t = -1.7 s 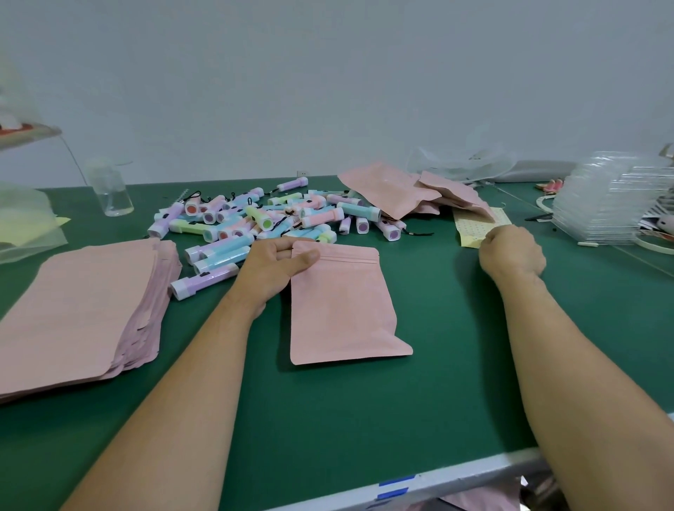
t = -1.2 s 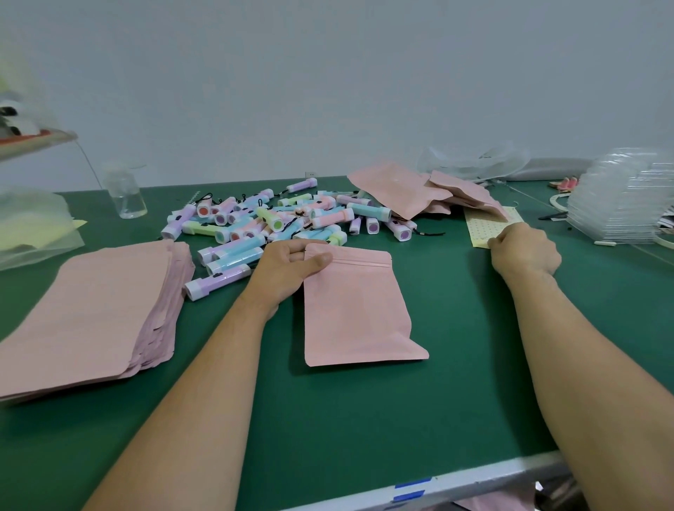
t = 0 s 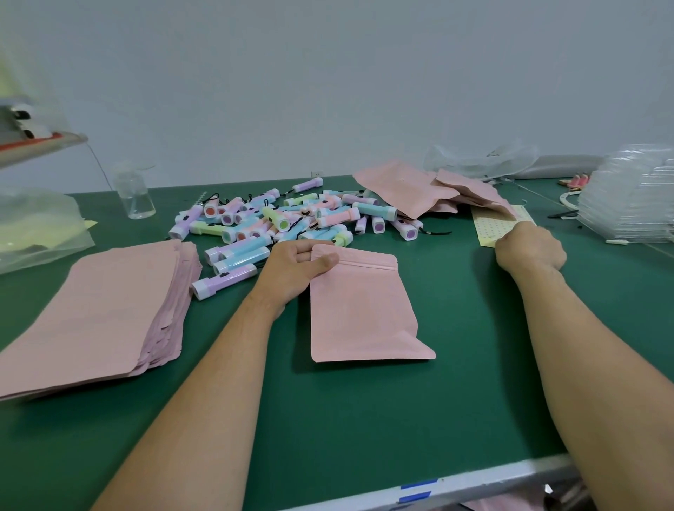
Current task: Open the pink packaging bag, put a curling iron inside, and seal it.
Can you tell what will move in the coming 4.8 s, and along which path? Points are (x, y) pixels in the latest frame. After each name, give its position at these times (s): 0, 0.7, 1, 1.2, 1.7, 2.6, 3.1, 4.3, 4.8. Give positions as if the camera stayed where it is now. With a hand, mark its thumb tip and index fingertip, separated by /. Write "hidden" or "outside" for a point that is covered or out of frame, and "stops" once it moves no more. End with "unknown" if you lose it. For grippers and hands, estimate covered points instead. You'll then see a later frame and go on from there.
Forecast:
pink zip pouch: (363, 303) (352, 300) (348, 284) (343, 280) (339, 278) (305, 211) (365, 150) (446, 178) (446, 178)
left hand: (338, 256)/(336, 243) (330, 246)/(329, 237) (306, 230)/(305, 231) (299, 229)/(295, 226) (304, 227)/(301, 222) (322, 220)/(315, 217) (309, 209)/(305, 212) (277, 216)/(271, 211) (213, 272)/(135, 241)
right hand: (507, 247)/(518, 245) (476, 232)/(479, 240) (351, 250)/(356, 266) (343, 263)/(349, 277) (344, 275)/(350, 240) (361, 241)/(357, 254) (401, 194)/(395, 201) (368, 226)/(373, 257) (376, 244)/(381, 267)

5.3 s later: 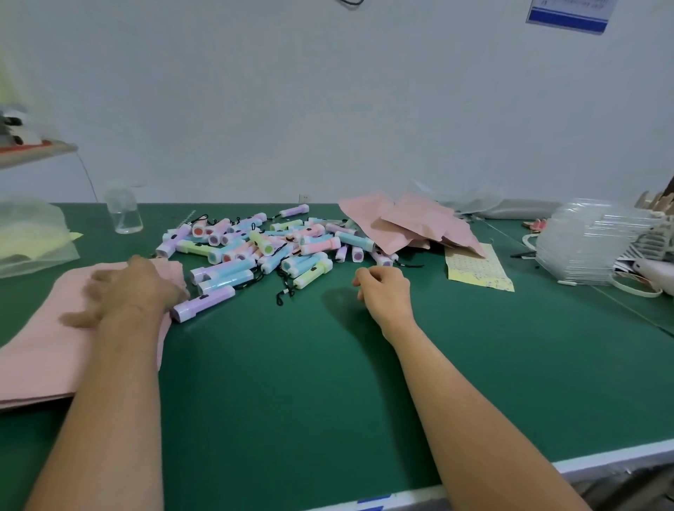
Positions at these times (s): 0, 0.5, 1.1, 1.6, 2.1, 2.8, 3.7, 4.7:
pink zip pouch: (74, 330) (171, 220) (285, 258) (341, 221) (358, 234) (329, 232) (316, 234) (314, 228)
left hand: (180, 302)/(142, 281) (144, 186)/(154, 197) (222, 252)/(231, 246) (324, 252)/(319, 241) (332, 268)/(344, 269) (285, 254)/(299, 262) (298, 267)/(299, 223) (286, 271)/(301, 238)
right hand: (364, 277)/(358, 291) (355, 268)/(352, 285) (323, 276)/(321, 281) (330, 224)/(336, 239) (316, 250)/(337, 265) (336, 262)/(354, 270) (335, 255)/(346, 270) (347, 263)/(344, 269)

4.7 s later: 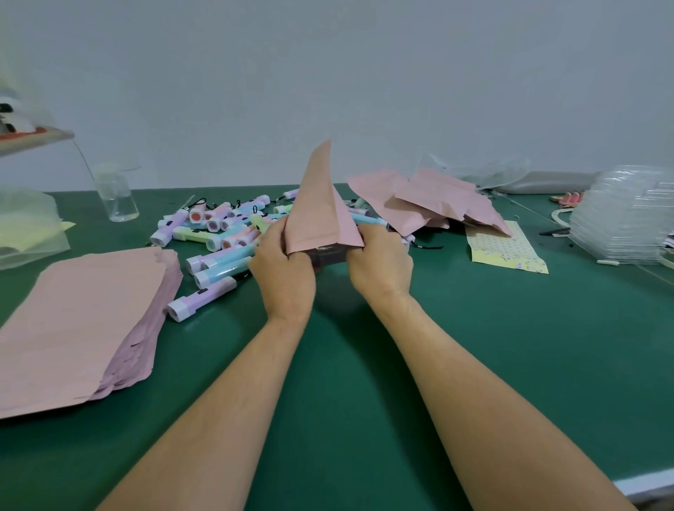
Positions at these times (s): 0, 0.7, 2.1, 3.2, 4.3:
pink zip pouch: (320, 209) (313, 206) (307, 225) (255, 233) (276, 246)
left hand: (290, 259)/(306, 221) (306, 238)/(302, 219) (298, 210)/(329, 222) (281, 208)/(302, 218) (249, 208)/(285, 213)
right hand: (359, 247)/(356, 255) (339, 252)/(338, 269) (337, 260)/(354, 269) (316, 243)/(324, 255) (298, 273)/(279, 264)

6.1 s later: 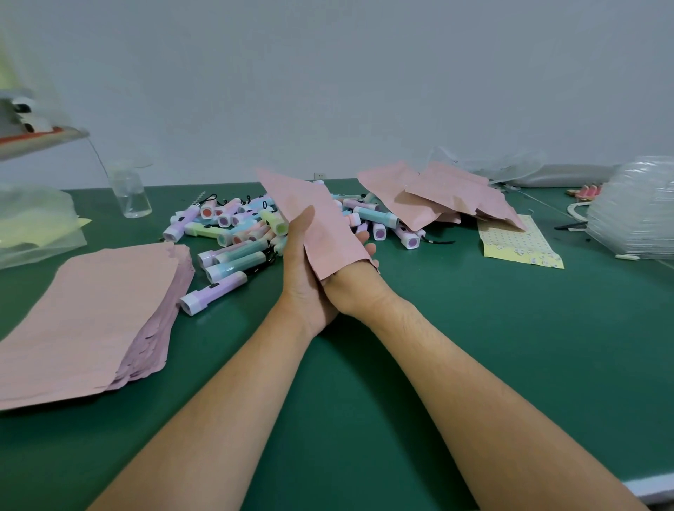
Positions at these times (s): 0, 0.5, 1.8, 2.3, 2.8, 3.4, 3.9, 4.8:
pink zip pouch: hidden (312, 231) (239, 229) (249, 230) (244, 231) (250, 237) (264, 234) (272, 238)
light green mini curling iron: hidden hidden (326, 270) (340, 238) (352, 234) (344, 234) (316, 240) (304, 255)

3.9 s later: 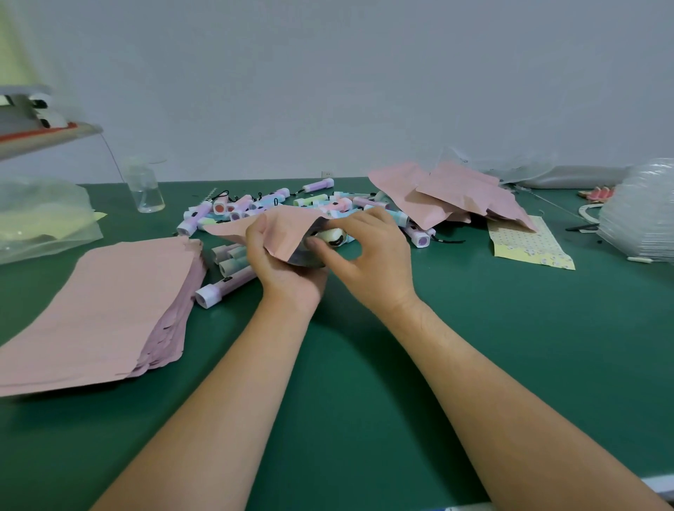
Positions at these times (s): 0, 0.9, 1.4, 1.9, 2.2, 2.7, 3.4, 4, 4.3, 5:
pink zip pouch: (278, 230) (286, 234) (283, 232) (292, 230) (291, 230) (289, 231) (306, 232) (294, 233) (301, 233) (308, 234)
light green mini curling iron: (330, 236) (318, 251) (313, 253) (334, 255) (322, 260) (317, 260) (318, 259) (319, 258) (318, 255) (317, 250)
left hand: (275, 216)/(306, 217) (282, 218)/(318, 216) (273, 219)/(308, 218) (291, 220)/(315, 221) (288, 219)/(314, 220) (283, 217)/(308, 217) (301, 219)/(327, 220) (287, 217)/(319, 216) (298, 219)/(326, 226) (306, 219)/(332, 224)
right hand: (315, 236)/(325, 230) (333, 229)/(333, 242) (318, 261)/(326, 247) (330, 255)/(329, 253) (327, 248)/(325, 257) (319, 258)/(319, 254) (337, 245)/(339, 253) (322, 250)/(337, 247) (318, 257)/(346, 268) (330, 245)/(344, 258)

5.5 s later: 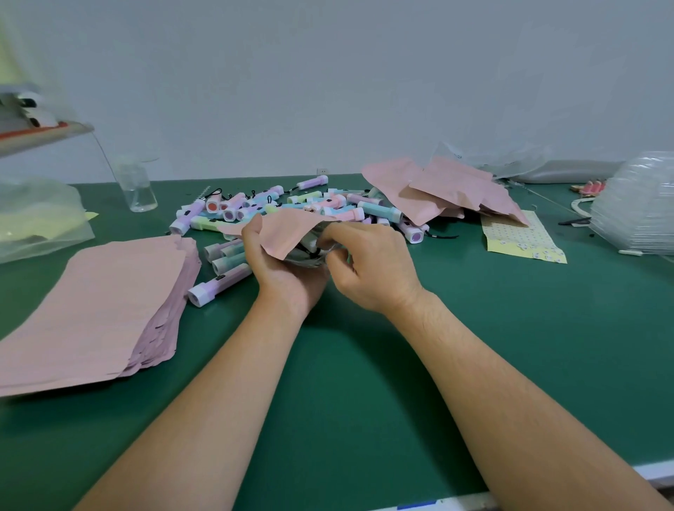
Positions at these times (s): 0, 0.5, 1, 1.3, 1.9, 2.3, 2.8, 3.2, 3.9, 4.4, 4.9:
pink zip pouch: (283, 230) (292, 228) (292, 227) (297, 229) (355, 152) (385, 208) (354, 281) (335, 298) (350, 310) (354, 311) (366, 305)
light green mini curling iron: (309, 242) (307, 237) (305, 232) (305, 229) hidden hidden hidden hidden hidden hidden hidden
left hand: (271, 211)/(312, 217) (281, 213)/(318, 219) (283, 214)/(320, 223) (271, 208)/(329, 208) (271, 186)/(317, 223) (338, 234)/(342, 238) (336, 225)/(341, 247) (337, 239)/(326, 240) (347, 247)/(327, 221) (339, 243)/(335, 227) (340, 240)/(330, 228)
right hand: (338, 248)/(324, 247) (326, 253)/(315, 255) (330, 249)/(319, 253) (367, 232)/(358, 211) (427, 162)/(419, 179) (450, 176)/(440, 192) (393, 229)/(389, 245) (369, 238)/(365, 251) (352, 248)/(361, 222) (360, 251)/(369, 222) (368, 246)/(378, 226)

